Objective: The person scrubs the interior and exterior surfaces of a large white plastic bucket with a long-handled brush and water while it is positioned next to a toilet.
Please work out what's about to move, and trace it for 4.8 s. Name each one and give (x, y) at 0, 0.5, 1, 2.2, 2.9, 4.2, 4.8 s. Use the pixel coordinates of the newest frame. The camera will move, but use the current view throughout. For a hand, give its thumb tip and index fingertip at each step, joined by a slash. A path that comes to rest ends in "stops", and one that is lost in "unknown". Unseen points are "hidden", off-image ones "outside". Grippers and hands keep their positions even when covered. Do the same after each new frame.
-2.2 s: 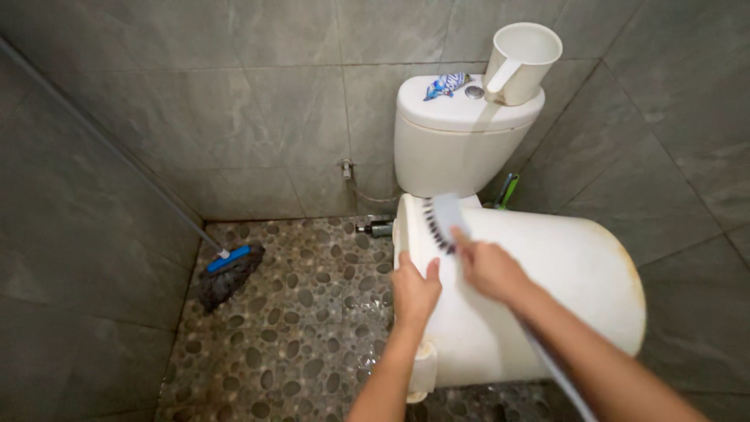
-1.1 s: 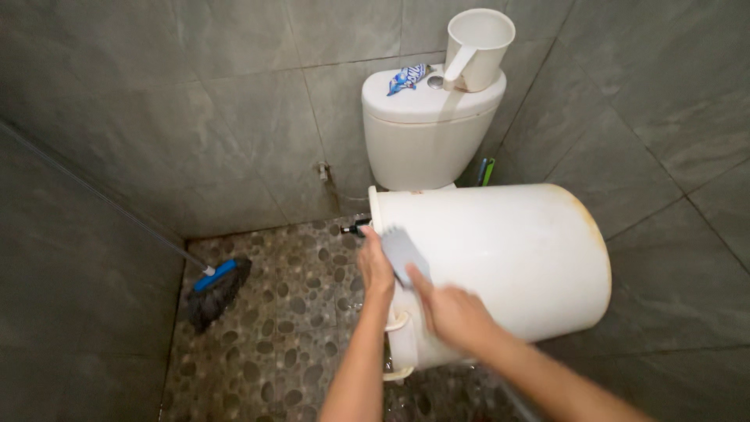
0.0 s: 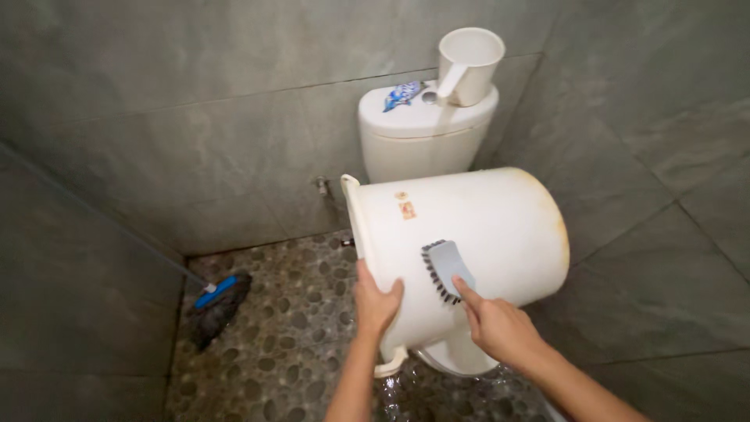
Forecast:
large white plastic bucket: (457, 258) (457, 255) (467, 259) (477, 276) (477, 281) (481, 287) (482, 303)
gray long-handled scrub brush: (510, 354) (464, 309) (466, 314) (469, 318) (471, 326) (465, 314) (475, 359)
left hand: (399, 280)/(372, 259) (432, 297)/(411, 259) (435, 324)/(414, 282) (417, 290)/(400, 281) (414, 296)/(397, 290) (431, 324)/(410, 316) (377, 280)/(388, 287)
right hand: (465, 307)/(455, 277) (413, 259)/(401, 228) (418, 257)/(405, 226) (410, 277)/(394, 238) (409, 292)/(388, 246) (400, 250)/(386, 225) (420, 306)/(400, 268)

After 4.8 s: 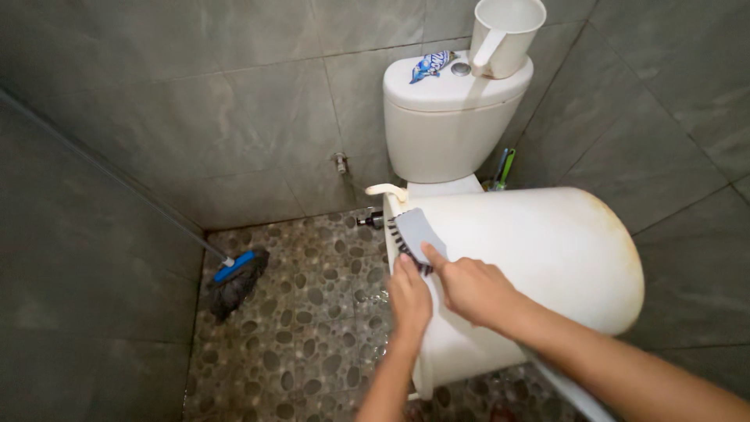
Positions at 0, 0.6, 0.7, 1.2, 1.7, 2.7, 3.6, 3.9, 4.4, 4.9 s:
large white plastic bucket: (513, 281) (520, 280) (522, 285) (524, 287) (534, 287) (538, 283) (533, 249) (526, 255) stops
gray long-handled scrub brush: (506, 336) (496, 310) (498, 293) (536, 311) (528, 298) (512, 264) (585, 306) (578, 289) (538, 304) (537, 299)
left hand: (404, 256)/(414, 264) (412, 273)/(417, 285) (415, 272)/(420, 283) (425, 258)/(425, 270) (449, 266)/(428, 264) (427, 257)/(419, 268) (477, 253)/(455, 247) (475, 231)/(453, 225) (471, 245)/(445, 239) (468, 248)/(442, 244)
right hand: (448, 283)/(427, 244) (428, 249)/(414, 222) (429, 229)/(416, 203) (464, 241)/(450, 214) (466, 233)/(450, 200) (457, 189)/(452, 169) (537, 238)/(530, 209) (522, 229)/(512, 206) (486, 255)/(469, 222) (476, 252)/(460, 221)

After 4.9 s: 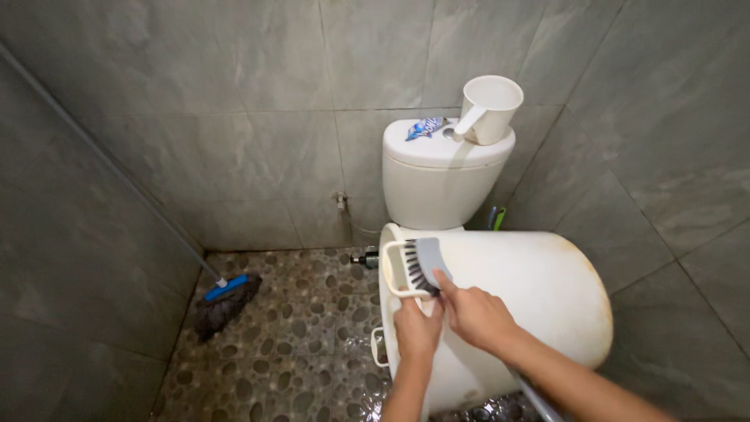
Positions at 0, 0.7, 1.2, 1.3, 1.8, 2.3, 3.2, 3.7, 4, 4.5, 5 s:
large white plastic bucket: (492, 314) (491, 318) (484, 319) (485, 317) (489, 319) (485, 318) (479, 312) (476, 314) (481, 316) stops
gray long-handled scrub brush: (500, 355) (477, 323) (487, 301) (491, 307) (477, 299) (476, 286) (555, 283) (540, 278) (480, 292) (442, 277) (515, 250)
left hand: (442, 298)/(418, 291) (438, 297)/(409, 294) (437, 300)/(411, 293) (436, 300)/(410, 292) (438, 303)/(408, 292) (431, 303)/(407, 298) (411, 300)/(385, 292) (409, 301)/(388, 299) (414, 298)/(391, 293) (413, 298)/(390, 292) (411, 297)/(381, 287)
right hand: (447, 302)/(437, 271) (404, 269)/(382, 245) (413, 247)/(388, 222) (421, 271)/(395, 243) (407, 263)/(379, 240) (401, 247)/(377, 222) (478, 250)/(452, 226) (457, 251)/(432, 234) (410, 245)/(408, 206) (418, 203)/(422, 227) (413, 244)/(436, 244)

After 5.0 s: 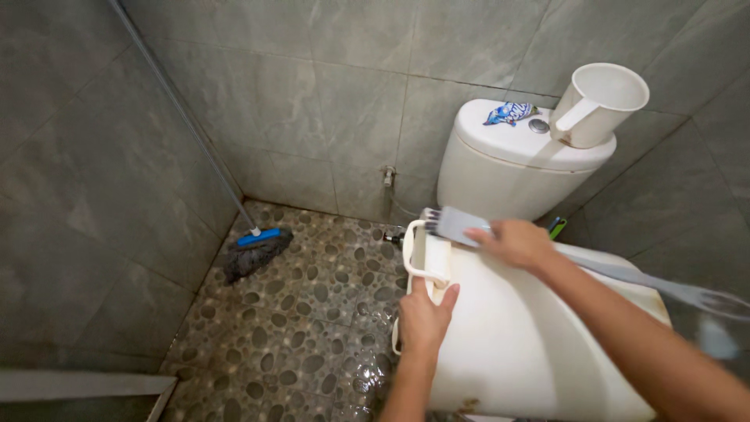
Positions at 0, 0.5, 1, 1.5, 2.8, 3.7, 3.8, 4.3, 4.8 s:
large white plastic bucket: (531, 328) (533, 326) (531, 325) (528, 323) (546, 324) (544, 320) (544, 317) stops
gray long-handled scrub brush: (586, 265) (596, 265) (609, 269) (613, 268) (632, 230) (644, 250) (625, 280) (627, 314) (634, 300)
left hand: (456, 287)/(424, 270) (453, 288)/(426, 278) (452, 289)/(430, 285) (452, 288)/(428, 278) (473, 332)/(448, 298) (474, 310)/(457, 280) (476, 307)/(456, 282) (476, 307)/(463, 281) (475, 301)/(456, 275)
right hand: (468, 232)/(492, 237) (475, 236)/(504, 249) (482, 240)/(513, 250) (487, 238)/(516, 249) (478, 296)/(505, 276) (500, 257)/(534, 252) (477, 274)/(511, 279) (486, 281)/(520, 295) (482, 258)/(513, 266)

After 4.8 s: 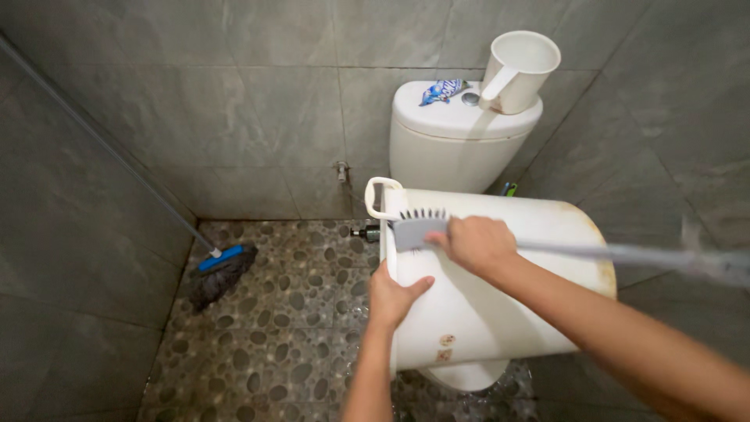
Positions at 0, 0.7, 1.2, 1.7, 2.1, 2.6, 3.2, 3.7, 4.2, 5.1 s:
large white plastic bucket: (497, 279) (496, 278) (489, 281) (489, 279) (491, 283) (498, 296) (499, 305) (504, 304) (492, 298) (492, 298)
gray long-handled scrub brush: (568, 251) (569, 242) (605, 229) (572, 168) (611, 179) (577, 265) (549, 228) (559, 246) (600, 277) (616, 288)
left hand: (431, 280)/(410, 259) (431, 279)/(411, 260) (434, 285)/(414, 266) (437, 291)/(414, 271) (439, 295)/(417, 274) (448, 323)/(419, 301) (439, 271)/(395, 275) (442, 265)/(410, 267) (454, 259)/(422, 256) (469, 256)/(438, 257)
right hand: (430, 238)/(461, 239) (430, 237)/(461, 237) (469, 192)/(498, 209) (448, 228)/(475, 219) (473, 188)/(509, 189) (455, 207)/(482, 224) (435, 243)/(463, 239) (432, 214)/(465, 229) (477, 223)/(504, 235) (490, 225)/(515, 241)

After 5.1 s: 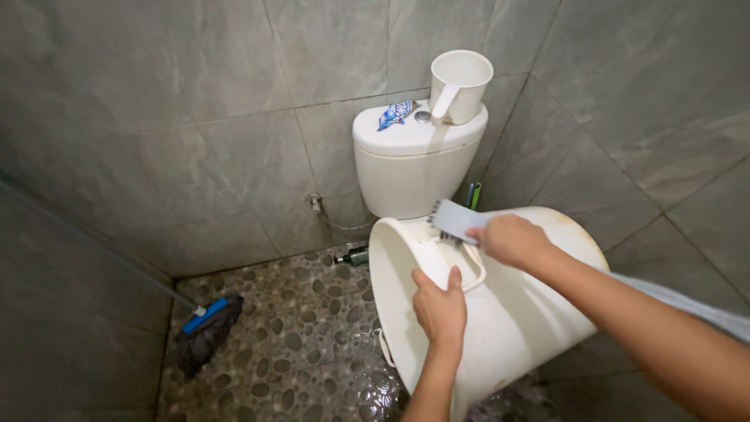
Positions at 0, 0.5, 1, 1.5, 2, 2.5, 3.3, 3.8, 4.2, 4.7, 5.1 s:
large white plastic bucket: (486, 305) (494, 305) (497, 307) (502, 309) (512, 315) (514, 316) (509, 304) (510, 304) (503, 304) (501, 300) (504, 294)
gray long-handled scrub brush: (592, 271) (553, 282) (550, 274) (553, 271) (584, 321) (556, 335) (512, 361) (500, 343) (488, 345) (515, 366) (519, 367)
left hand: (456, 270)/(428, 276) (457, 276)/(429, 277) (455, 288)/(428, 290) (460, 291)/(432, 291) (472, 293)/(429, 275) (419, 284)/(386, 262) (409, 270)/(379, 251) (405, 289)/(378, 269) (411, 278)/(376, 260) (409, 274)/(374, 256) (411, 280)/(375, 262)
right hand: (469, 236)/(494, 246) (431, 244)/(454, 247) (430, 238)/(450, 249) (425, 262)/(460, 265) (498, 252)/(520, 284) (467, 263)/(486, 258) (452, 287)/(464, 256) (443, 267)/(455, 244) (440, 256)/(452, 236) (449, 281)/(458, 257) (446, 291)/(452, 268)

